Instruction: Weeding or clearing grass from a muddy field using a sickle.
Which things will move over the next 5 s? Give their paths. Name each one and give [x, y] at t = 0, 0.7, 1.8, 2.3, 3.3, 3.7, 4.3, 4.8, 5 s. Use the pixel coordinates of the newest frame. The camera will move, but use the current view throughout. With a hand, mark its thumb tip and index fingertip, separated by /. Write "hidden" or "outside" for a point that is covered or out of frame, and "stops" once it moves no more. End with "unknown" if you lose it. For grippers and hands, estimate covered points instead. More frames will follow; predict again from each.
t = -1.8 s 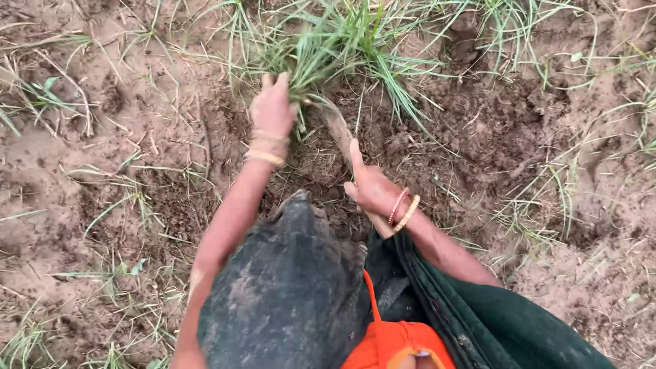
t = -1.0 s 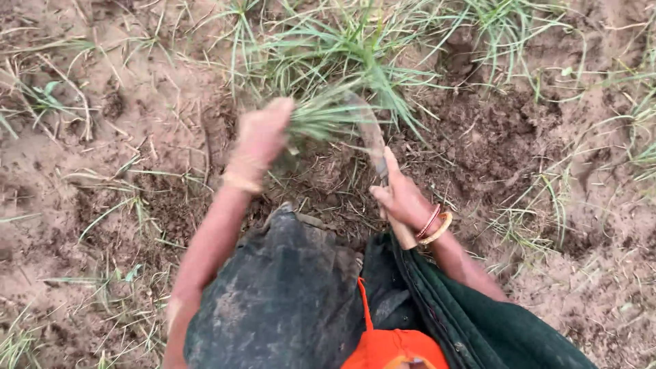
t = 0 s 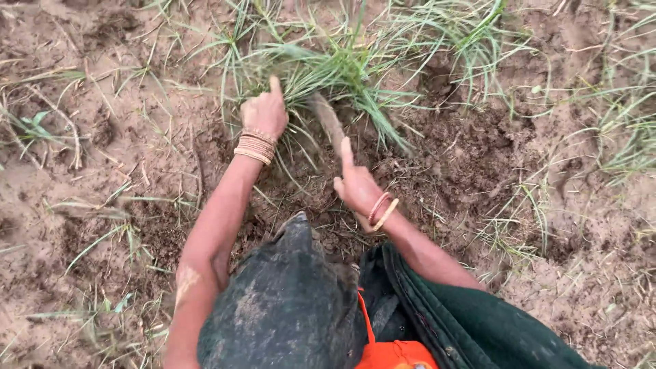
sickle with wooden handle: [341, 151] [349, 164] [339, 177] [365, 177] [437, 195] [418, 175] [430, 180] [384, 171] [385, 161]
bunch of green grass: [282, 80] [244, 111] [226, 121] [272, 147] [386, 176] [391, 104] [325, 85] [375, 77] [381, 81]
left hand: [272, 106]/[273, 80] [244, 137]/[235, 135] [230, 140]/[236, 131] [256, 137]/[248, 120] [357, 160]/[367, 151] [377, 121]/[386, 100] [318, 109]/[322, 97] [357, 101]/[354, 67] [363, 105]/[362, 83]
right hand: [338, 180]/[354, 140] [343, 201]/[358, 163] [343, 216]/[346, 207] [359, 205]/[372, 161] [428, 223]/[453, 186] [412, 201]/[434, 159] [419, 204]/[441, 166] [377, 193]/[400, 154] [381, 185]/[400, 146]

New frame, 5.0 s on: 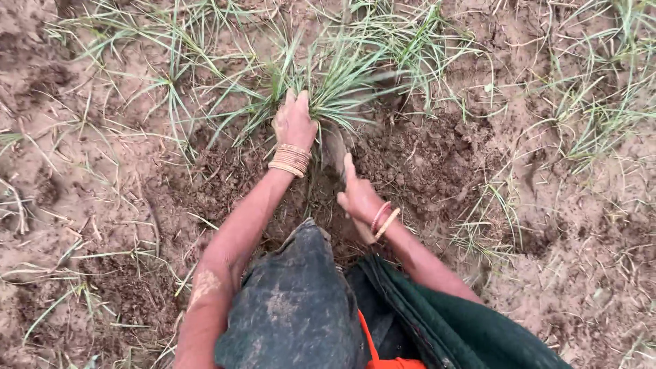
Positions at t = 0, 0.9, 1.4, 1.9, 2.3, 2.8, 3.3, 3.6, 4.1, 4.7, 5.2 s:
sickle with wooden handle: [341, 172] [321, 162] [337, 197] [344, 146] [330, 145] [359, 174] [331, 200] [361, 174] [362, 167] [365, 174] [458, 155]
bunch of green grass: [323, 92] [284, 84] [308, 105] [264, 78] [305, 50] [221, 115] [270, 103] [215, 136] [277, 160] hidden hidden
left hand: [309, 119]/[303, 98] [269, 120]/[266, 96] [281, 130]/[282, 105] [284, 104]/[270, 91] [301, 83]/[294, 60] [243, 134]/[228, 129] [268, 135]/[266, 116] [247, 171]/[227, 151] [243, 173]/[236, 165] [6, 345]/[8, 346] [147, 197]/[130, 152]
right hand: [341, 197]/[355, 155] [319, 189]/[333, 147] [336, 219]/[348, 173] [341, 173]/[356, 139] [331, 170]/[346, 128] [351, 199]/[370, 156] [331, 218]/[337, 171] [354, 201]/[362, 173] [357, 194]/[371, 155] [360, 197]/[378, 158] [464, 190]/[463, 144]

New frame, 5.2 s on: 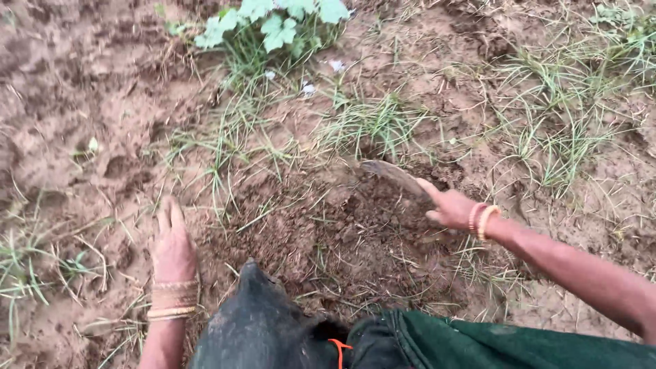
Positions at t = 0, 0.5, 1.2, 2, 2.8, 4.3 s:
sickle with wooden handle: [415, 187] [410, 195] [434, 183] [436, 180] [406, 182] [380, 181]
bunch of green grass: [371, 123] [371, 123] [371, 123] [360, 115] [351, 119] [354, 109]
left hand: [182, 233]/[175, 201] [339, 123]/[336, 130] [347, 143]/[345, 144] [363, 132]/[363, 127] [348, 132]/[340, 124] [346, 114]/[346, 109]
right hand: [427, 213]/[418, 178] [421, 216]/[416, 183] [434, 204]/[441, 178] [436, 201]/[446, 174] [396, 201]/[418, 181] [373, 193]/[388, 171]

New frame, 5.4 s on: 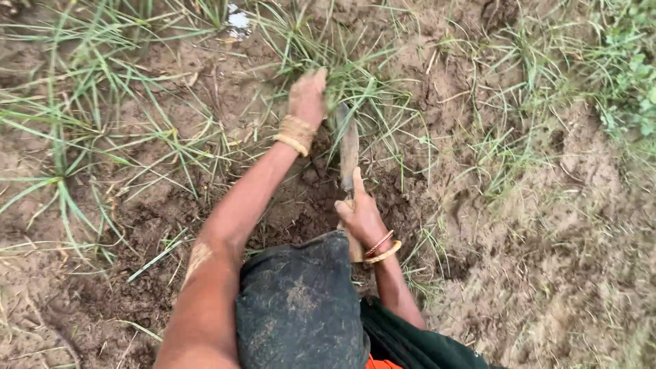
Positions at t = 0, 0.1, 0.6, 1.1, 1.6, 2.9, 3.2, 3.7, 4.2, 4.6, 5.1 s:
sickle with wooden handle: [348, 179] [354, 176] [344, 185] [340, 155] [344, 189] [360, 192] [372, 224] [389, 232] [379, 231] [399, 170] [390, 153]
bunch of green grass: [330, 74] [331, 74] [292, 70] [308, 45] [301, 71] [197, 46] [354, 94] [385, 101] [377, 96] [375, 84] [392, 87]
left hand: [321, 91]/[324, 71] [317, 82]/[320, 74] [294, 86]/[291, 83] [317, 76]/[298, 54] [290, 99]/[287, 87] [202, 64]/[234, 65] [346, 117]/[330, 89] [357, 108]/[357, 104] [354, 99]/[358, 88] [373, 106]/[363, 78] [374, 95]/[373, 73]
right hand: [342, 204]/[364, 167] [344, 201]/[366, 162] [338, 216]/[357, 175] [333, 181]/[352, 142] [338, 213]/[354, 172] [346, 218]/[373, 181] [354, 264]/[368, 241] [373, 259]/[378, 250] [365, 255]/[374, 250] [380, 196]/[388, 192] [378, 177]/[385, 166]

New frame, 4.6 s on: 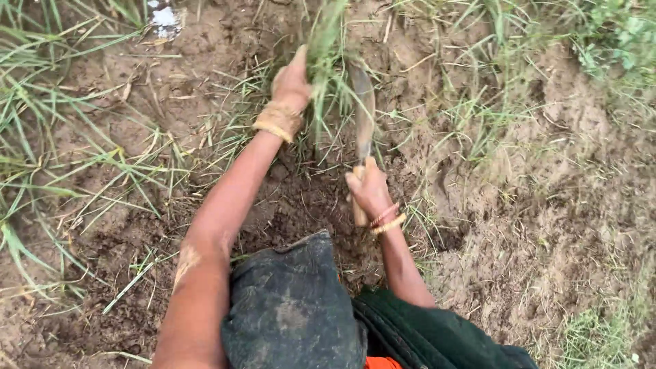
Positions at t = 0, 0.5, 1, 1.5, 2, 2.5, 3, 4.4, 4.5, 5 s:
sickle with wooden handle: [365, 144] [354, 128] [355, 142] [373, 167] [345, 168] [316, 169] [308, 183] [296, 187] [308, 178] [286, 190]
bunch of green grass: [326, 56] [346, 56] [346, 68] [266, 124] [294, 125] [39, 140] [213, 131] [4, 131] outside [159, 97]
left hand: [328, 81]/[313, 52] [330, 68]/[323, 46] [320, 69]/[321, 58] [254, 129]/[256, 130] [263, 124]/[274, 107] [95, 134]/[102, 136] [176, 146]/[170, 144] [71, 127]/[49, 121] [58, 132]/[28, 120] [131, 123]/[130, 131]
right hand: [349, 174]/[358, 169] [345, 155]/[350, 142] [348, 171]/[353, 162] [365, 200]/[370, 196] [343, 202]/[347, 197] [320, 212]/[324, 200] [314, 220]/[320, 208] [300, 224]/[306, 214] [307, 218]/[313, 208] [292, 229]/[297, 220]

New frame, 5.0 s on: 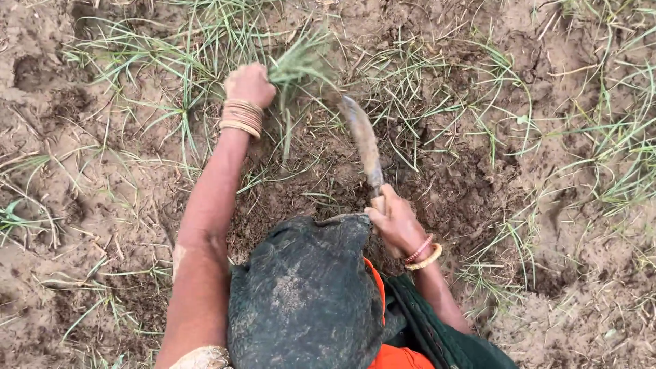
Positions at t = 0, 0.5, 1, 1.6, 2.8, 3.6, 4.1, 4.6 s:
sickle with wooden handle: [373, 172] [349, 175] [339, 173] [318, 144] [296, 146] [346, 154] [334, 169] [333, 166]
bunch of green grass: [294, 67] [156, 68] [230, 91] [204, 48] [170, 70] [268, 88] [249, 125] [222, 101]
left hand: [268, 82]/[264, 89] [170, 84]/[179, 82] [222, 107]/[205, 88] [215, 75]/[211, 69] [196, 84]/[196, 86] [256, 114]/[242, 106] [213, 135]/[214, 125] [191, 119]/[190, 124]
right hand: [366, 209]/[374, 203] [344, 206]/[358, 197] [336, 210]/[351, 201] [316, 175]/[318, 158] [296, 174]/[304, 166] [341, 183]/[346, 173] [334, 202]/[344, 189] [333, 200]/[342, 188]

